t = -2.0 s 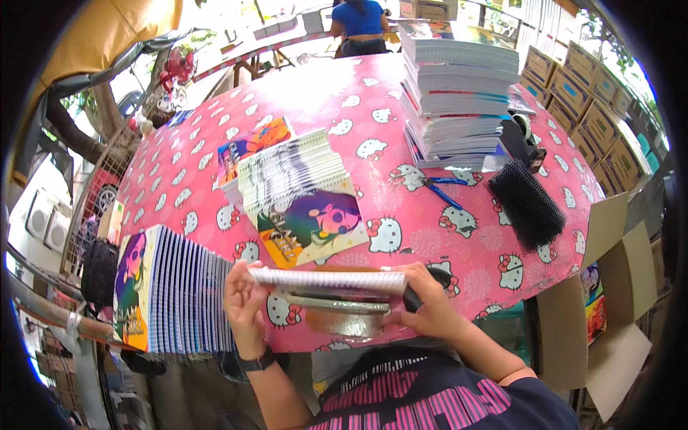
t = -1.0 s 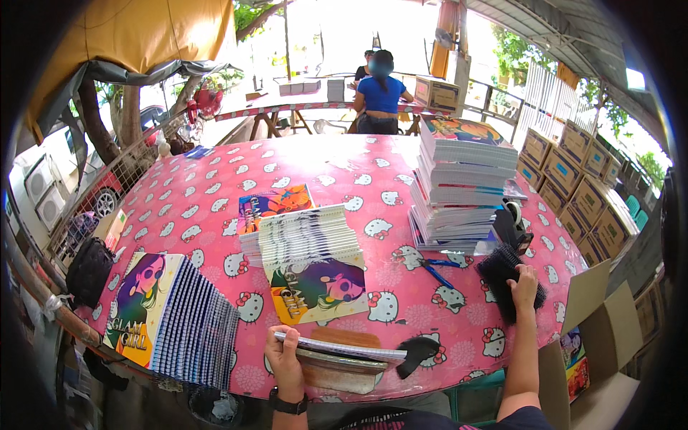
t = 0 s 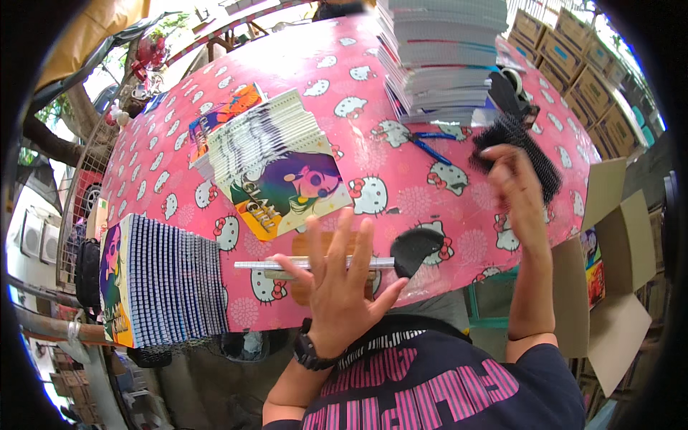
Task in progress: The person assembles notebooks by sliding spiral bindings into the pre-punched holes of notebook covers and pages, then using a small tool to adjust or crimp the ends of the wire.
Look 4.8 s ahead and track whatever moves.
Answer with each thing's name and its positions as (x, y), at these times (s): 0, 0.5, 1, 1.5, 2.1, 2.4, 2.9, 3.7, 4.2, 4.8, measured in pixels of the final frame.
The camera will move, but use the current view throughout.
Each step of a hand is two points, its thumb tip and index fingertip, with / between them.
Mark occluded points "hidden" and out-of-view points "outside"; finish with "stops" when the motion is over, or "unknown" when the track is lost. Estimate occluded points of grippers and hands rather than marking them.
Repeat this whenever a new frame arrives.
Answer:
Glam Girl notebook: (314, 264) (308, 263) (306, 266) (304, 270) (306, 266) (304, 266) (299, 265) (314, 264) stops
black spiral coil: (497, 172) (429, 248) (430, 244) (416, 286) (434, 269) (427, 262) (419, 266) (390, 258) (377, 254) (358, 269)
black rubber pad: (415, 248) (415, 248) (415, 248) (415, 248) (414, 256) (427, 217) (407, 214) (338, 225) (307, 244) (273, 282)
left hand: (404, 279)/(362, 221) (385, 268)/(377, 253) (373, 270)/(370, 261) (379, 273)/(374, 260) (389, 273)/(379, 258) (386, 273)/(376, 258) (385, 272)/(375, 259) (358, 269)/(331, 232) (295, 267)/(256, 243) (298, 258)/(239, 239)
right hand: (496, 171)/(488, 156) (416, 258)/(400, 239) (412, 263)/(405, 252) (453, 228)/(450, 191) (421, 263)/(409, 235) (439, 224)/(448, 218) (403, 242)/(408, 205) (376, 243)/(372, 210) (365, 247)/(356, 219) (388, 260)/(336, 242)

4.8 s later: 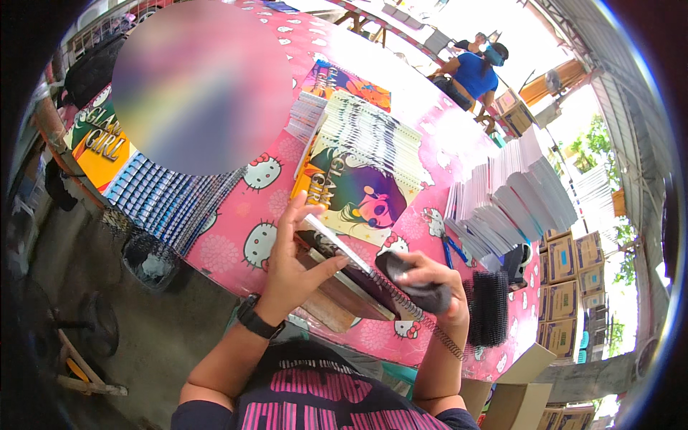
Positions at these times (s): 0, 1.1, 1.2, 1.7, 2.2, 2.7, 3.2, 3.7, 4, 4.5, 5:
Glam Girl notebook: (360, 271) (355, 273) (357, 274) (405, 303) (398, 301) (393, 295) (321, 80) (143, 106) (146, 94) stops
Glam Girl notebook: (353, 199) (353, 199) (353, 199) (353, 199) (353, 199) (353, 199) (353, 199) (353, 199) (353, 199) (343, 196) (382, 228)
black spiral coil: (409, 306) (376, 280) (370, 278) (413, 300) (404, 297) (412, 287) (461, 156) (174, 140) (178, 114) stops
black rubber pad: (414, 284) (374, 236) (354, 235) (426, 276) stops
left hand: (343, 259)/(303, 196) (312, 233)/(317, 212) (310, 234)/(316, 215) (380, 274)/(390, 255) (402, 305)/(408, 293) (411, 299)/(420, 280) (214, 225)/(173, 159) (71, 115)/(93, 108) (52, 132)/(74, 108) (164, 273)/(101, 234) (337, 227)/(295, 154)
right hand: (453, 316)/(400, 276) (404, 253)/(361, 236) (356, 258)/(345, 234) (426, 301)/(442, 278) (416, 314)/(439, 287) (422, 307)/(439, 284) (552, 43)/(541, 11) (230, 54)/(236, 44) (241, 55)/(249, 47) (392, 209)/(405, 205) (438, 268)/(448, 268)

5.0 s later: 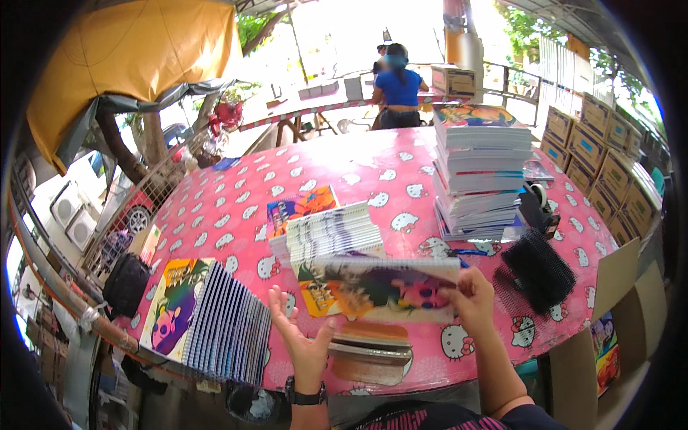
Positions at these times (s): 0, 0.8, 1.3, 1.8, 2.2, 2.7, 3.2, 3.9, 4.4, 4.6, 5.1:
Glam Girl notebook: (387, 290) (368, 330) (361, 343) (363, 347) (365, 346) (358, 343) (359, 337) (357, 339) (354, 339) (355, 338) (359, 342)
black spiral coil: hidden hidden hidden hidden (492, 296) (471, 318) (454, 334) (449, 330) (448, 340) (440, 343) hidden
left hand: (330, 318)/(278, 292) (313, 333)/(306, 317) (310, 337)/(313, 322) (312, 326)/(318, 320) (316, 328)/(321, 318) (429, 355)/(421, 335) (420, 346)/(418, 335) (429, 345)/(426, 330) (415, 346)/(413, 336) (418, 350)/(419, 337) (430, 350)/(425, 334)
right hand: (440, 293)/(450, 285) (412, 353)/(414, 334) (415, 353)/(418, 326) (478, 299)/(484, 285) (497, 300)/(502, 288) (459, 317)/(457, 308) (441, 343)/(433, 325) (442, 339)/(439, 319) (434, 344)/(427, 311) (438, 346)/(430, 309) (440, 312)/(457, 295)

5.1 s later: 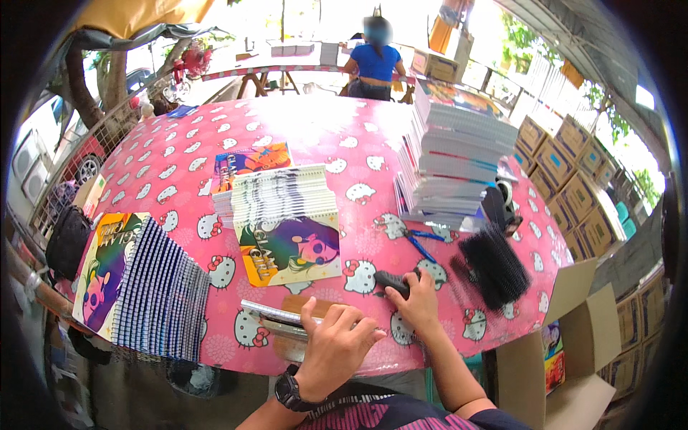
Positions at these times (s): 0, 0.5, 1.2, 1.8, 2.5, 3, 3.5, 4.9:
Glam Girl notebook: (301, 321) (299, 317) (304, 313) (316, 319) (316, 317) (318, 316) (323, 319) (325, 320)
black spiral coil: hidden hidden (371, 328) (384, 335) (375, 329) (349, 318) (337, 315) (313, 302)
black rubber pad: (393, 284) (386, 296) (383, 303) (348, 305) (331, 305) (303, 285) (300, 284) hidden
left hand: (380, 338)/(376, 320) (381, 336)/(372, 328) (353, 333)/(342, 324) (324, 328)/(309, 289) (287, 314)/(250, 284) (262, 305)/(255, 288) (261, 303)/(258, 287) (306, 315)/(289, 294)
right hand: (388, 294)/(406, 278) (390, 309)/(387, 290) (391, 321)/(376, 306) (376, 322)/(348, 306) (354, 318)/(328, 303) (317, 308)/(302, 291) (297, 297)/(286, 283) (311, 325)/(289, 293)

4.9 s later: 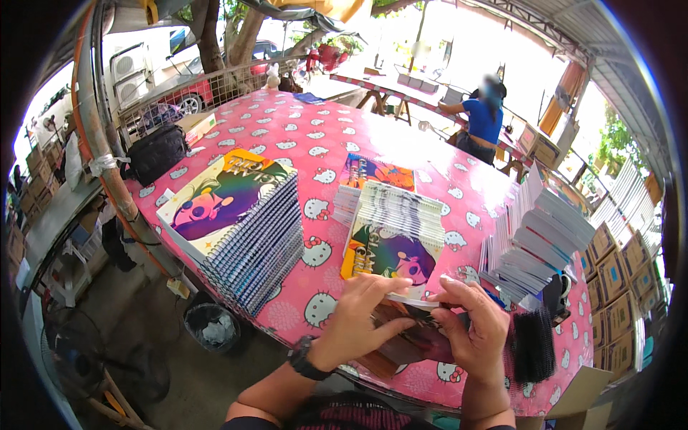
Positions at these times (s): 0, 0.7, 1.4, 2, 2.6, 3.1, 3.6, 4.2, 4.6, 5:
Glam Girl notebook: (414, 322) (224, 195) stops
Glam Girl notebook: (389, 256) (389, 256) (413, 302) (382, 328) (365, 325) (358, 319) (363, 315) (361, 321) stops
black spiral coil: (419, 302) (257, 214) (255, 207) stops
black spiral coil: hidden hidden hidden hidden (506, 331) (457, 354) (453, 345) (447, 371) (443, 369) (439, 369)
black rubber pad: hidden (449, 323) (449, 323) (449, 323) (449, 323) (449, 323) (449, 323) (446, 324) (441, 324) (434, 342)
left hand: (411, 310)/(409, 287) (173, 209)/(165, 195) (371, 274)/(369, 254) (351, 290)/(356, 272) (398, 324)/(385, 286) (428, 351)/(433, 334) (432, 349)/(436, 329) (427, 357)/(431, 350) stops
right hand: (423, 315)/(431, 281) (442, 240)/(457, 228) (471, 314)/(485, 301) (422, 368)/(425, 356) (501, 337)/(506, 324) (447, 356)/(446, 344) (452, 348)/(453, 343) (452, 335)/(468, 311) (431, 335)/(454, 314) (463, 343)/(429, 333)

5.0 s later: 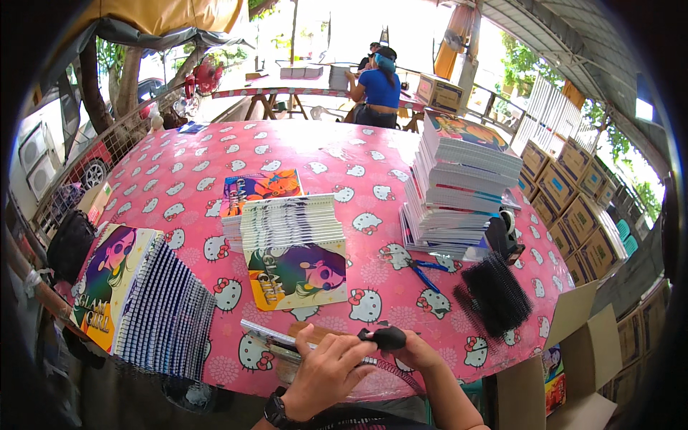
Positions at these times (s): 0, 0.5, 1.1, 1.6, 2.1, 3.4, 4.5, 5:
Glam Girl notebook: (296, 343) (306, 346) (307, 345) (309, 347) (313, 351) (347, 350) (286, 302) (117, 281)
black spiral coil: (393, 372) (386, 370) (387, 362) (390, 362) (379, 366) (352, 349) (389, 298) (146, 297)
black rubber pad: (384, 339) (388, 357) (362, 322) (346, 326) (337, 332) (367, 324) hidden hidden
left hand: (370, 364)/(369, 355) (348, 366)/(343, 335) (330, 361)/(320, 327) (274, 339)/(253, 313) (272, 341)/(259, 323) (289, 331)/(291, 321) (262, 346)/(225, 310) (71, 300)/(70, 289)
right hand: (410, 336)/(373, 333) (390, 358)/(370, 344) (366, 348)/(353, 332) (354, 350)/(336, 332) (341, 353)/(322, 335) (376, 333)/(376, 305) (399, 218)/(407, 169) (159, 223)/(158, 211)

